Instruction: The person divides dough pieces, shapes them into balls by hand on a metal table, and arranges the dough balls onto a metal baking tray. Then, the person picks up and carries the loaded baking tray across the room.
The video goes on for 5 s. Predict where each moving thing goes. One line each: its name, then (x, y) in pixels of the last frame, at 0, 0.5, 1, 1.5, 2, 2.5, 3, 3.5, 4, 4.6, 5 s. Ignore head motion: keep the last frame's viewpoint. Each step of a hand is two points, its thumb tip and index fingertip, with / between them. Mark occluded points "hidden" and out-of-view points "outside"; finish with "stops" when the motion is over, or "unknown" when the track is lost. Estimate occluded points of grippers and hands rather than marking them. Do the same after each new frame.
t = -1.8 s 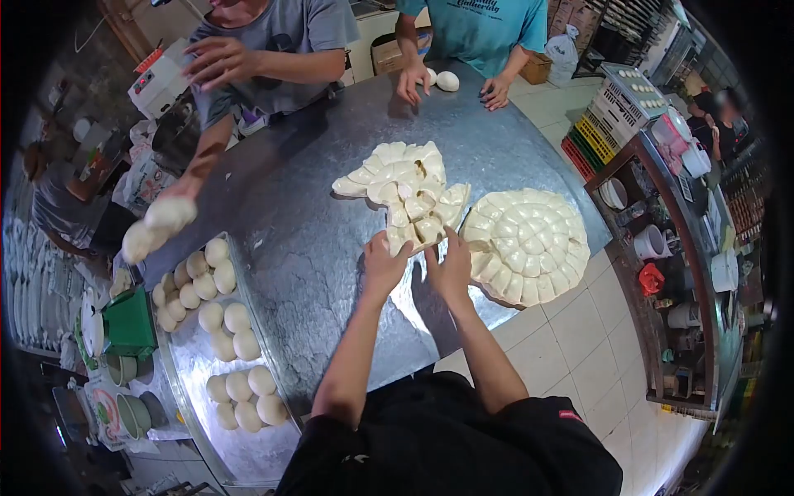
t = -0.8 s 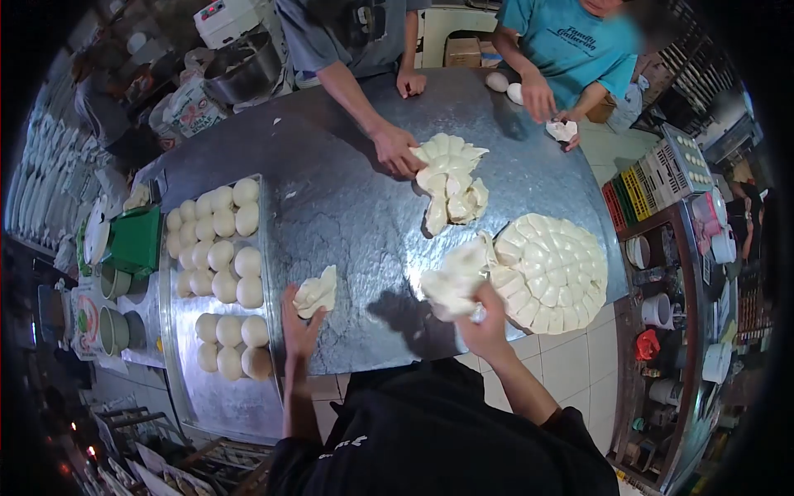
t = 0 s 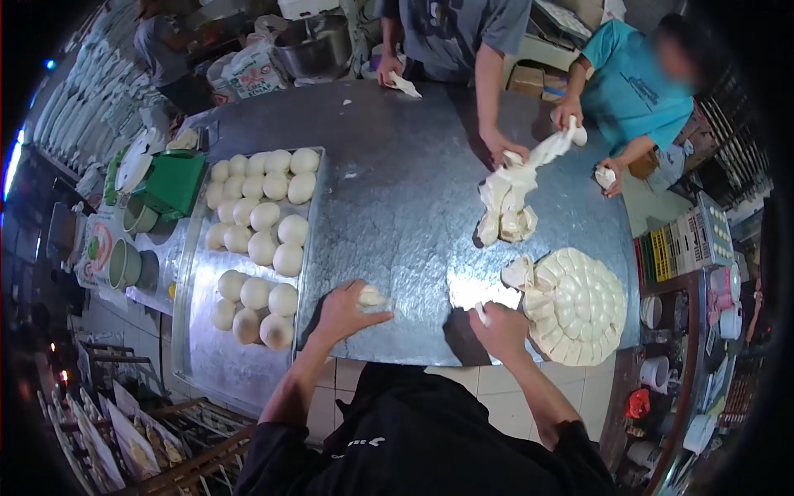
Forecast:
dough piece: (368, 296) (393, 311) (361, 280) (377, 286) (379, 310) (402, 300) (392, 224) stops
dough piece: (494, 306) (433, 340) (471, 299) (466, 300) (465, 315) (438, 304) (425, 229) stops
dough piece: hidden hidden hidden (490, 225) (490, 225) (490, 225) (490, 225) (513, 267) (368, 288) (387, 318) (359, 288)
dough piece: hidden hidden hidden (516, 222) (516, 222) (516, 222) (520, 217) (590, 305) (498, 295) (464, 325) (471, 291)
left hand: (393, 322)/(371, 303) (410, 310)/(396, 302) (373, 264)/(359, 260) (389, 283)/(371, 273) (400, 312)/(384, 305) (407, 289)/(406, 285) (434, 198)/(423, 178) (509, 265)/(519, 248) (377, 308)/(371, 281) (391, 318)/(380, 309) (374, 296)/(351, 271)
right hand: (463, 328)/(474, 325) (423, 345)/(437, 336) (463, 288)/(476, 285) (451, 299)/(462, 287) (440, 317)/(454, 316) (439, 291)/(439, 287) (513, 199)/(519, 193) (605, 299)/(610, 280) (518, 314)/(521, 289) (451, 324)/(467, 320) (463, 291)/(474, 278)

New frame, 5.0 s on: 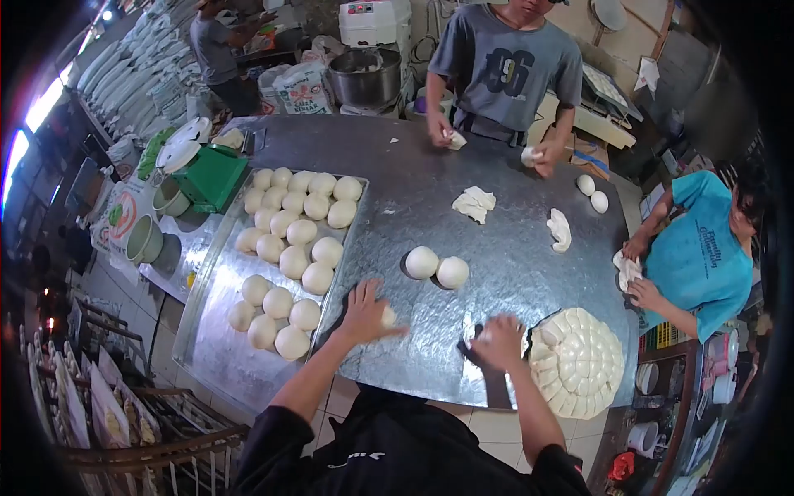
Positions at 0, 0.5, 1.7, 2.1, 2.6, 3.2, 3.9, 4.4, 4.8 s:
dough piece: (422, 263) (422, 263) (422, 263) (422, 263) (422, 263) (335, 277) (282, 303) stops
dough piece: (453, 273) (453, 273) (453, 273) (453, 273) (453, 273) (368, 260) (308, 314) stops
dough piece: (385, 317) (396, 333) (409, 337) (397, 324) (417, 305) (351, 315) (266, 331) stops
dough piece: (486, 337) (490, 349) (458, 360) (473, 336) (447, 319) (380, 303) (294, 342) stops
left hand: (398, 327)/(381, 300) (411, 331)/(394, 329) (424, 338)/(411, 328) (419, 309)/(403, 298) (411, 272)/(409, 272) (322, 266)/(312, 262) (219, 321)/(208, 316) (488, 300)/(496, 289) (551, 378)/(548, 354)
right hand: (480, 335)/(492, 325) (477, 345)/(488, 344) (455, 352)/(469, 352) (482, 306)/(490, 300) (463, 291)/(458, 290) (354, 254)/(361, 239) (351, 283)/(347, 277) (545, 427)/(554, 422) (547, 398)/(556, 394)

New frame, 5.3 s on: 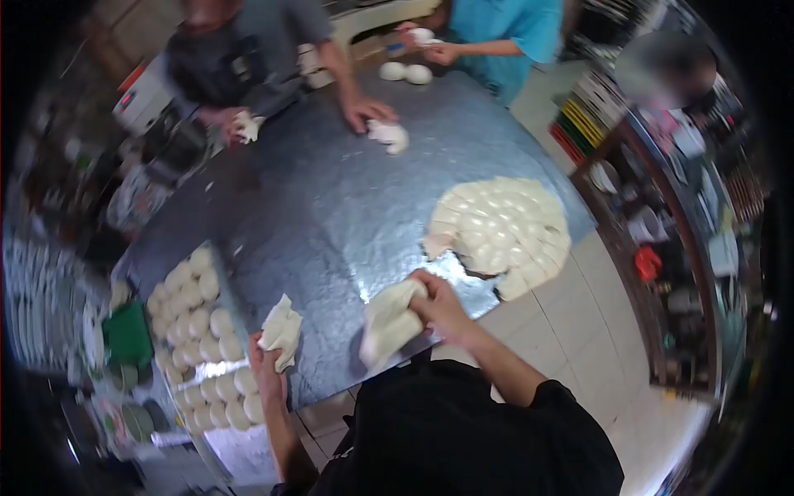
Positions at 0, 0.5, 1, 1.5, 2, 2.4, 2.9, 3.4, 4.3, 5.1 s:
dough piece: (280, 331) (277, 301) (293, 316) (299, 334) (343, 328) (315, 323) (301, 305) (296, 278) stops
dough piece: (392, 320) (367, 266) (386, 279) (406, 291) (384, 343) (400, 278) (333, 288) (321, 262) stops
dough piece: hidden hidden hidden hidden hidden hidden hidden (444, 240) (444, 240) (284, 331)
dough piece: hidden hidden hidden hidden hidden hidden hidden hidden (514, 259) (398, 260)
left hand: (283, 349)/(274, 331) (284, 307)/(269, 306) (292, 319)/(269, 312) (303, 336)/(289, 338) (328, 330)/(313, 330) (296, 312)/(284, 309) (264, 285)/(282, 284) (417, 252)/(413, 222) (308, 375)/(278, 364) (295, 329)/(278, 324)
right hand: (409, 305)/(411, 292) (340, 283)/(358, 275) (354, 292)/(359, 276) (365, 325)/(379, 315) (356, 350)/(363, 337) (367, 258)/(374, 252) (299, 265)/(293, 273) (500, 317)/(500, 314) (503, 261)/(507, 254) (405, 272)/(419, 247)

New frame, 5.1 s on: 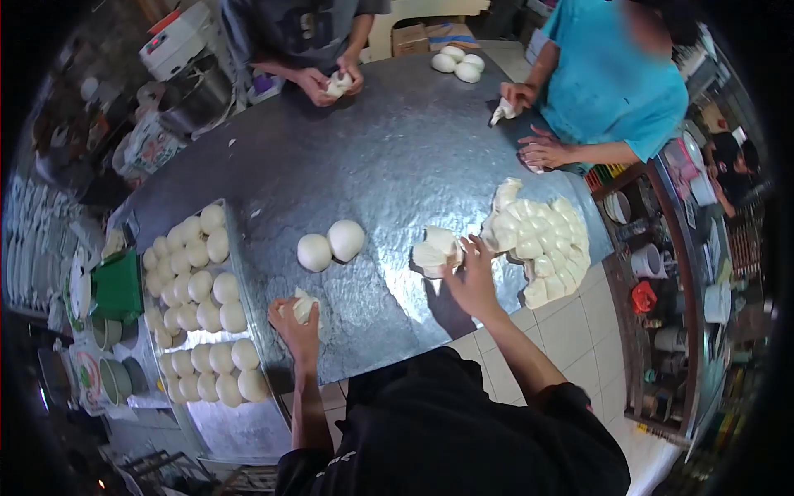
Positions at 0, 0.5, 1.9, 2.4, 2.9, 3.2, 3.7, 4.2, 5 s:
metal baking tray: (208, 335) (208, 335) (208, 335) (208, 335) (208, 335) (208, 335) (208, 335) (208, 335) (221, 356)
dough piece: (315, 252) (315, 252) (315, 252) (315, 252) (315, 252) (315, 252) (315, 252) (308, 300) (234, 318)
dough piece: (346, 239) (346, 239) (346, 239) (346, 239) (346, 239) (346, 239) (346, 239) (331, 284) (258, 305)
dough piece: (304, 308) (331, 332) (363, 318) (310, 327) (316, 311) (338, 317) (316, 282) (325, 339) (247, 347)
dough piece: (437, 252) (410, 302) (395, 314) (419, 275) (411, 290) (384, 298) (348, 271) (344, 328) (272, 336)
left hand: (312, 306)/(295, 299) (333, 321)/(315, 323) (359, 324)/(344, 323) (304, 309)/(296, 313) (322, 304)/(306, 302) (330, 307)/(325, 309) (279, 278)/(276, 276) (284, 314)/(273, 310) (220, 455)/(209, 464)
right hand: (443, 265)/(460, 243) (394, 300)/(411, 293) (387, 318)/(397, 307) (405, 265)/(418, 262) (397, 272)/(400, 257) (373, 291)/(372, 290) (370, 241)/(378, 224) (305, 301)/(310, 280) (264, 403)/(264, 388)

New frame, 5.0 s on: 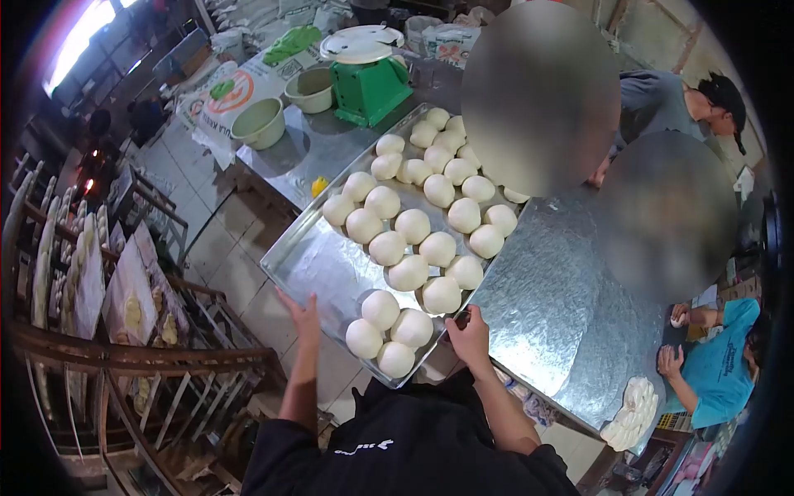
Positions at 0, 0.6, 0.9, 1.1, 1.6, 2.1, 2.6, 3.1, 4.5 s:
metal baking tray: (407, 242) (457, 222) (488, 185) stops
dough piece: hidden hidden hidden (626, 436) (629, 442) (620, 460) outside outside (627, 367)
dough piece: hidden hidden hidden hidden hidden hidden (637, 451) (635, 454) (585, 330)
left hand: (309, 296)/(279, 286) (386, 277)/(356, 253) (422, 247)/(414, 219) (427, 243)/(415, 221) (636, 424)/(646, 415) (638, 429)/(645, 428) (618, 462)/(625, 461) (641, 446)/(645, 447) (579, 340)/(587, 321)
right hand: (452, 322)/(463, 313) (517, 278)/(520, 276) (562, 345)/(565, 334) (577, 444)/(579, 439) (620, 443)/(627, 453) (609, 468)/(609, 466) outside outside (632, 368)/(645, 362)

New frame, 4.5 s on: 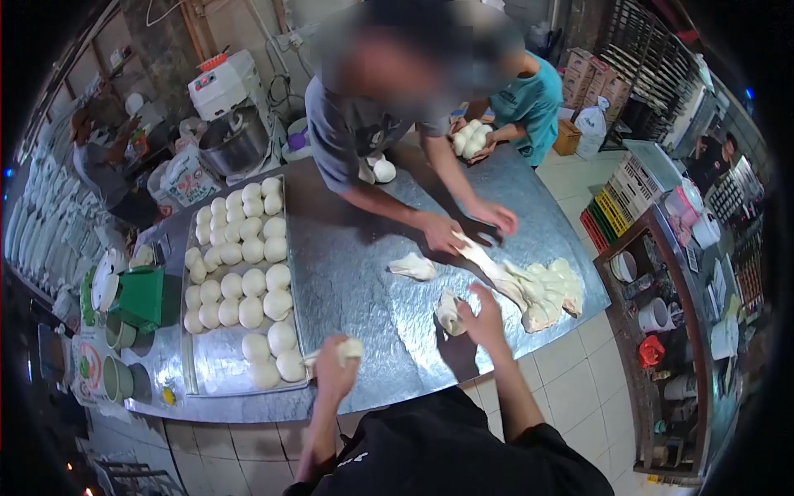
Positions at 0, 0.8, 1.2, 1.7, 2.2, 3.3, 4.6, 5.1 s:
dough piece: (450, 314) (469, 328) (459, 307) (479, 293) (483, 335) (453, 343) (461, 277) (461, 277)
dough piece: (347, 351) (355, 360) (368, 322) (363, 326) (358, 334) (371, 334) (441, 268) (438, 275)
dough piece: hidden hidden hidden hidden hidden (538, 315) (551, 315) (530, 390)
left hand: (349, 363)/(340, 345) (370, 365)/(352, 344) (385, 333)/(367, 332) (373, 308)/(354, 300) (385, 340)/(366, 333) (383, 327)/(374, 324) (470, 266)/(464, 254) (529, 301)/(524, 284)
right hand: (460, 307)/(471, 286) (460, 343)/(469, 318) (448, 311)/(460, 311) (468, 306)/(481, 299) (462, 346)/(471, 340) (442, 338)/(452, 336) (545, 318)/(566, 311) (534, 395)/(544, 389)

